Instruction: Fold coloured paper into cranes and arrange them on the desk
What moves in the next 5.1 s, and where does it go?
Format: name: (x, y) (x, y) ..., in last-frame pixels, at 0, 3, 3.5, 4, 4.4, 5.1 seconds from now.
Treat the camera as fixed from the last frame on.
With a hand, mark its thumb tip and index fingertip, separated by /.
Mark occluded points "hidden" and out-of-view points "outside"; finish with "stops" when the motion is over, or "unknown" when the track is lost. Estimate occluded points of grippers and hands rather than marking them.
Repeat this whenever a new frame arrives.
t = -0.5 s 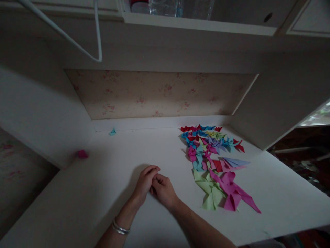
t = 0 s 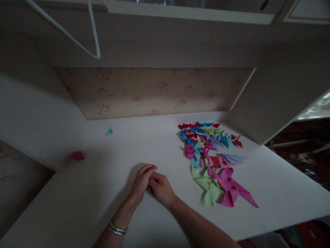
small pink origami crane: (78, 156) (77, 155) (76, 152) (138, 149) (155, 158) (152, 160)
right hand: (149, 180)/(149, 188) (69, 167)/(74, 158) (74, 161)/(74, 157) (142, 156)/(141, 154) (159, 161)/(159, 160) (159, 159)/(158, 157)

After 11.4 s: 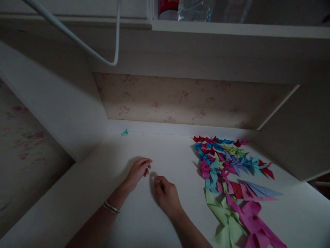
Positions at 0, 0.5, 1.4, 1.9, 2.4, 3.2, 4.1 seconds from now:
small light blue origami crane: (125, 133) (127, 133) (153, 159) (161, 172) stops
left hand: (150, 160)/(152, 163) (126, 134)/(123, 132) (151, 161)/(149, 159) (157, 171)/(157, 170) (159, 174)/(158, 178) stops
right hand: (157, 183)/(153, 181) (159, 178)/(155, 182) (166, 172)/(163, 169) (167, 170)/(163, 171) stops

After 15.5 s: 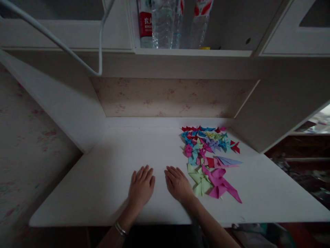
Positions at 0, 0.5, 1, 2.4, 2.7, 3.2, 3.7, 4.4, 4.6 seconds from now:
light green paper pinwheel: (200, 180) (200, 180) (200, 180) (200, 180) (200, 180) (193, 181) (148, 167) (144, 165) (144, 163)
large pink paper pinwheel: (218, 181) (218, 181) (218, 181) (218, 181) (218, 181) (211, 179) (161, 162) (156, 160) (156, 158)
left hand: (153, 178)/(154, 169) (153, 180)/(154, 171) (153, 180)/(154, 171) (154, 180)/(154, 171) (154, 180)/(154, 171) (154, 181)/(154, 173) (149, 178)/(151, 172) (158, 177)/(161, 169) (161, 173)/(163, 165)
right hand: (168, 178)/(164, 172) (169, 180)/(164, 173) (169, 180)/(164, 173) (169, 179)/(164, 174) (177, 178)/(172, 175) (196, 187)/(200, 176) (152, 176)/(153, 164) (168, 165)/(165, 161) (168, 164)/(165, 161)

